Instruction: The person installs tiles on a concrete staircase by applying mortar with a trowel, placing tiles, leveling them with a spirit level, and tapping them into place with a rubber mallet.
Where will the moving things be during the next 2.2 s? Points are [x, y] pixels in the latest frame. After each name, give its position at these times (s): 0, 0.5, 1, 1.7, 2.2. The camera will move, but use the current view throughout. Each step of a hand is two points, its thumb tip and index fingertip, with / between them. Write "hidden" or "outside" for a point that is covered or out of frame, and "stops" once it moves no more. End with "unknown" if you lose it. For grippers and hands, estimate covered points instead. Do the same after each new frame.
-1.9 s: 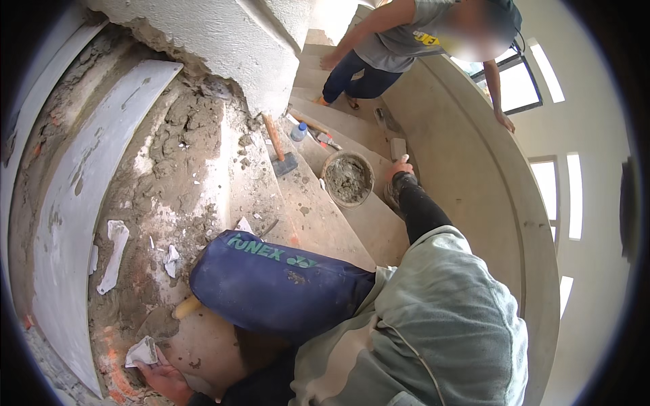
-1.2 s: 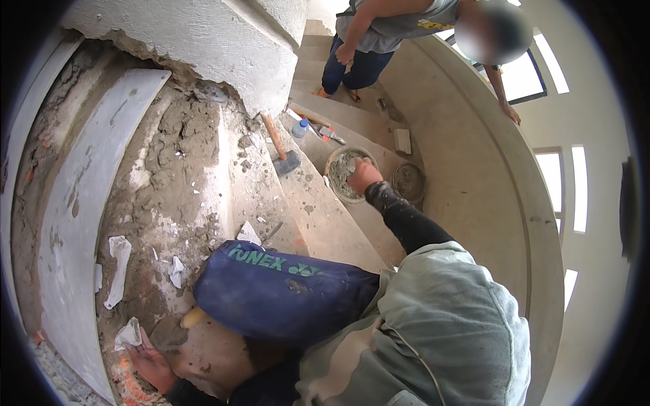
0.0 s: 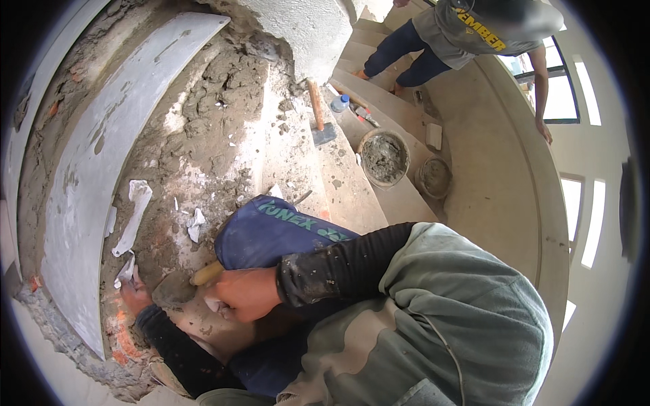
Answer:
small white tile shard: [126, 271] [126, 257] [124, 256] [122, 263] [122, 263]
left hand: [128, 269]/[129, 265] [129, 255]/[126, 258] [127, 255]/[125, 262] [161, 337]/[150, 328] outside
right hand: [229, 313]/[222, 308] [224, 301]/[214, 292] [227, 289]/[223, 285] [228, 279]/[217, 275] [212, 228]/[198, 226]

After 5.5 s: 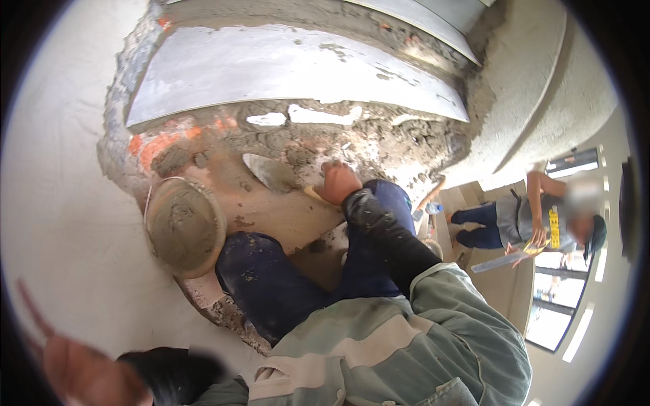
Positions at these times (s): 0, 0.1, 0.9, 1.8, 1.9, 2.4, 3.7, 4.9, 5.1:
trowel with wooden handle: [281, 178] [281, 174] [236, 175] [237, 239] [233, 237] [211, 220] [255, 120] [249, 173] [226, 204]
mortar bucket with wire handle: [185, 227] [185, 227] [193, 216] [208, 224] [207, 224] [199, 232] [197, 244] [219, 220] [224, 209]
left hand: [73, 333]/[28, 306] [116, 274]/[95, 262] [173, 236]/[167, 231] [212, 233]/[196, 225] [206, 231]/[192, 223] [177, 258]/[174, 254] [173, 277]/[172, 278] [186, 235]/[181, 228] [186, 216]/[178, 211]
right hand: [320, 186]/[329, 171] [310, 194]/[319, 177] [287, 185]/[287, 166] [258, 248]/[263, 238] [257, 246]/[263, 237] [255, 221]/[264, 206] [288, 141]/[298, 132] [292, 195]/[295, 188] [257, 218]/[262, 213]

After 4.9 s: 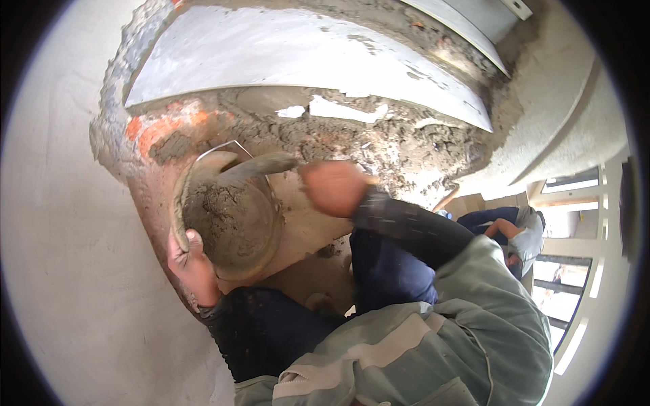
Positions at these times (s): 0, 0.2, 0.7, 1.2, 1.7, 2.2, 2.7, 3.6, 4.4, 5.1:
trowel with wooden handle: [266, 165] [236, 199] [193, 225] [271, 180] [372, 261] [344, 186] [254, 209] [411, 183] [469, 178] [444, 138]
mortar bucket with wire handle: [227, 216] [232, 205] [194, 209] [196, 195] [224, 199] [225, 201] [233, 208] [188, 213] stops
left hand: [189, 231]/[182, 222] [190, 209]/[181, 202] [157, 215]/[142, 193] [153, 171]/[150, 171] [195, 184]/[194, 165] [191, 204]/[192, 173] [207, 195]/[203, 178] [150, 202]/[131, 200] [343, 236]/[347, 227] [343, 233]/[347, 223]
right hand: [312, 194]/[315, 186] [271, 217]/[275, 212] [223, 254]/[222, 250] [290, 228]/[291, 223] [424, 291]/[430, 281] [387, 212]/[395, 210] [289, 233]/[301, 236] [391, 225]/[389, 216] [430, 163]/[435, 170] [438, 143]/[427, 140]

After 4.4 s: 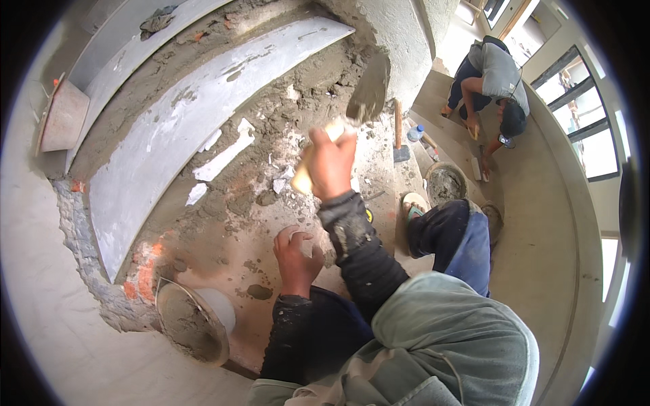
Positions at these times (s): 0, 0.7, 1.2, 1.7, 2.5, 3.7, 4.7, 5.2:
angular white tile piece: [350, 191] [350, 191] [350, 191] [350, 191] [350, 191] hidden [375, 179] [185, 181]
trowel with wooden handle: [361, 99] [321, 83] [292, 95] [278, 105] [277, 138] [331, 198] [335, 267] [335, 267]
left hand: [313, 249]/[308, 240] [311, 246]/[305, 237] [313, 242]/[307, 233] [312, 240]/[305, 230] [319, 252]/[312, 245] [281, 234]/[274, 225] [222, 199]/[219, 194] [194, 211]/[191, 204]
right hand: [307, 130]/[323, 127] [319, 94]/[308, 102] [285, 120]/[293, 126] [277, 119]/[277, 127] [280, 152]/[269, 165] [388, 221]/[388, 214] [375, 192]/[380, 180] [200, 182]/[185, 181]

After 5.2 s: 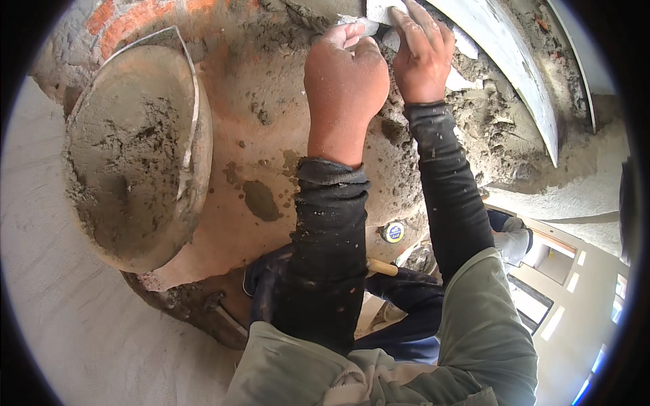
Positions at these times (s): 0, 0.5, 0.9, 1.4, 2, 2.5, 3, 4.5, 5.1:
angular white tile piece: [384, 10] [376, 5] outside outside outside hidden hidden hidden hidden
left hand: [366, 42]/[361, 30] [325, 25]/[317, 17] [316, 6]/[314, 7] [308, 2]/[308, 9] [333, 20]/[321, 16] [313, 19]/[307, 13] [355, 42]/[338, 28] [573, 197]/[549, 87] unknown
right hand: [395, 36]/[396, 13] [382, 11]/[389, 0] [367, 15]/outside [353, 10]/outside [356, 28]/outside [457, 104]/[472, 70] unknown

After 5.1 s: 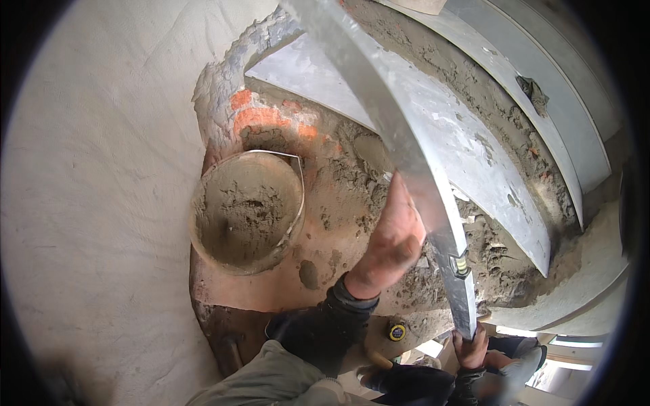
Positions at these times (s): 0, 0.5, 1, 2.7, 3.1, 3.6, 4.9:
aluminium spirit level: [432, 193] [437, 188] [431, 147] [432, 155] stops
left hand: [416, 245]/[414, 155] [383, 199]/[417, 163] [412, 193]/[423, 176] [362, 178]/[368, 175] stops
right hand: [455, 334]/[473, 319] [510, 301]/[525, 279] [524, 238]/[533, 215] [480, 273]/[483, 271] [411, 312]/[420, 312] [402, 316]/[411, 314] [575, 234]/[567, 242]

